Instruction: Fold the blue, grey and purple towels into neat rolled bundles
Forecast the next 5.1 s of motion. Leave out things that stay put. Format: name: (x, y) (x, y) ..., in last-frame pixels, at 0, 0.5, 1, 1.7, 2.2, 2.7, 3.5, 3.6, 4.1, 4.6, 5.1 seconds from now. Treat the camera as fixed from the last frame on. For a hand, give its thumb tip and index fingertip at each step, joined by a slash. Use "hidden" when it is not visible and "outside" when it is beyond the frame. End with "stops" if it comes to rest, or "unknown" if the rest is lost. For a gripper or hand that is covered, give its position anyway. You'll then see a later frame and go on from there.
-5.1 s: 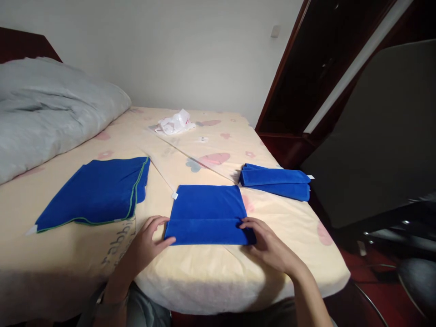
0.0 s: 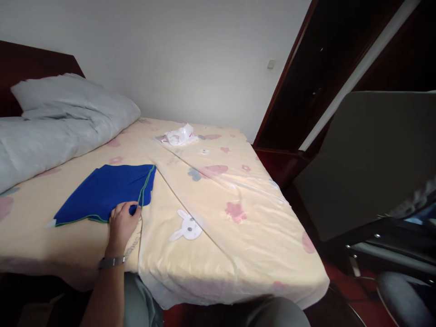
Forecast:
blue towel with green trim: (109, 192) (107, 193) (107, 193) (153, 235) (189, 205) (217, 183) (221, 198) (220, 209) (219, 228) (219, 142) (225, 195)
left hand: (139, 208)/(137, 203) (134, 216)/(129, 212) (135, 208)/(132, 207) outside unknown

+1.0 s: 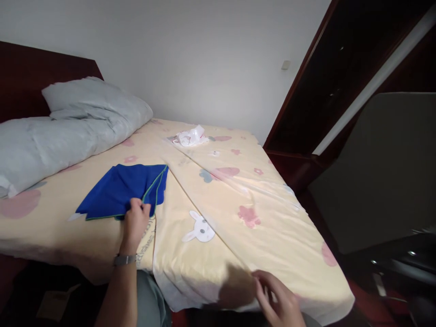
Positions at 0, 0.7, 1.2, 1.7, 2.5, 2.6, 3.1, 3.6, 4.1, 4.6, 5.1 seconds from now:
blue towel with green trim: (126, 190) (175, 234) (210, 207) (238, 185) (242, 201) (239, 212) (240, 232) (238, 143) (244, 198) (244, 247) (250, 135)
left hand: (150, 205)/(147, 204) outside unknown

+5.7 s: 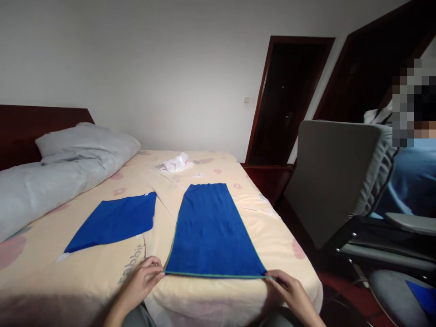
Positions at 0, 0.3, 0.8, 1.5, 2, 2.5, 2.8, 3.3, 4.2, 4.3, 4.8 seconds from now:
blue towel with green trim: (212, 230) (213, 222) (212, 224) (212, 226) (211, 225) (212, 219) (211, 220) (209, 224) (210, 217) stops
left hand: (164, 270)/(166, 274) (174, 239)/(175, 241) (176, 244)/(174, 246) (168, 262)/(170, 254) (169, 266)/(178, 260) (176, 242)/(174, 243) (174, 244)/(171, 253) (172, 252)/(171, 247) (176, 237)/(172, 240) (175, 237)/(172, 243) (175, 235)/(170, 237)
right hand: (268, 276)/(265, 276) (261, 243)/(261, 250) (252, 247)/(257, 253) (257, 256)/(263, 261) (255, 262)/(252, 257) (252, 240)/(252, 244) (252, 244)/(252, 248) (253, 253)/(250, 245) (245, 235)/(248, 230) (246, 235)/(247, 232) (246, 232)/(246, 229)

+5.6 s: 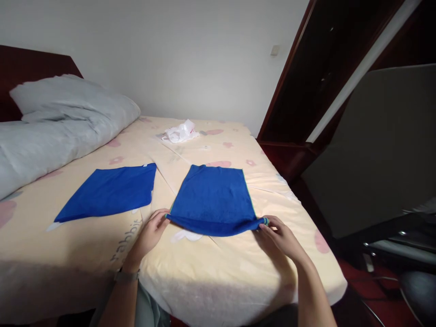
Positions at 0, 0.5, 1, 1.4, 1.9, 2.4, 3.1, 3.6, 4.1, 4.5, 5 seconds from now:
blue towel with green trim: (215, 200) (214, 205) (215, 206) (215, 211) (215, 201) (216, 207) (215, 202) (216, 213) stops
left hand: (169, 219)/(172, 215) (172, 218)/(169, 221) (171, 220)/(167, 231) (159, 239)/(173, 227) (173, 213)/(169, 213) (170, 217)/(168, 213) (173, 212)/(175, 206) (173, 212)/(168, 208) (173, 220)/(167, 225) (170, 224)/(174, 217) (172, 211)/(168, 213)
right hand: (262, 223)/(262, 228) (261, 226)/(268, 239) (257, 228)/(260, 224) (266, 252)/(259, 235) (262, 214)/(261, 215) (263, 232)/(261, 220) (255, 217)/(254, 214) (263, 219)/(264, 220) (263, 230)/(262, 223) (260, 225)/(258, 223) (259, 215)/(260, 214)

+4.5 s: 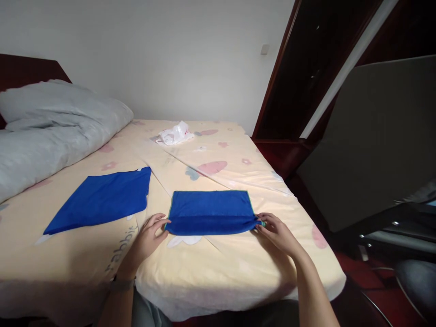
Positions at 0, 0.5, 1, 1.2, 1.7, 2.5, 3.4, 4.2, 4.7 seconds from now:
blue towel with green trim: (212, 214) (212, 213) (211, 211) (211, 211) (213, 213) (212, 217) (251, 187) stops
long plain blue towel: (104, 198) (104, 198) (104, 198) (104, 198) (104, 198) (104, 198) (97, 199) (126, 228) (152, 202)
left hand: (166, 229)/(170, 222) (167, 216)/(164, 218) (167, 210)/(164, 216) (169, 212)/(169, 206) (169, 208)/(170, 203) (172, 214)/(166, 214) (142, 213)/(141, 204) (198, 247)/(208, 240) unknown
right hand: (257, 225)/(255, 222) (256, 214)/(257, 214) (255, 214)/(256, 207) (255, 221)/(252, 211) (258, 212)/(256, 209) (251, 213)/(258, 211) (285, 205)/(285, 199) (206, 242)/(205, 239) unknown

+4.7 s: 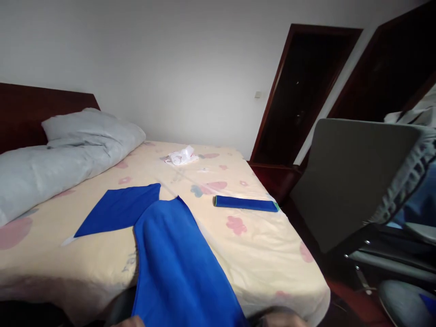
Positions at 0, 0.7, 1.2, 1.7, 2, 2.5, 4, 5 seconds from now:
long plain blue towel: (182, 206) (204, 186) (225, 192) (217, 238) (217, 230) (217, 228) stops

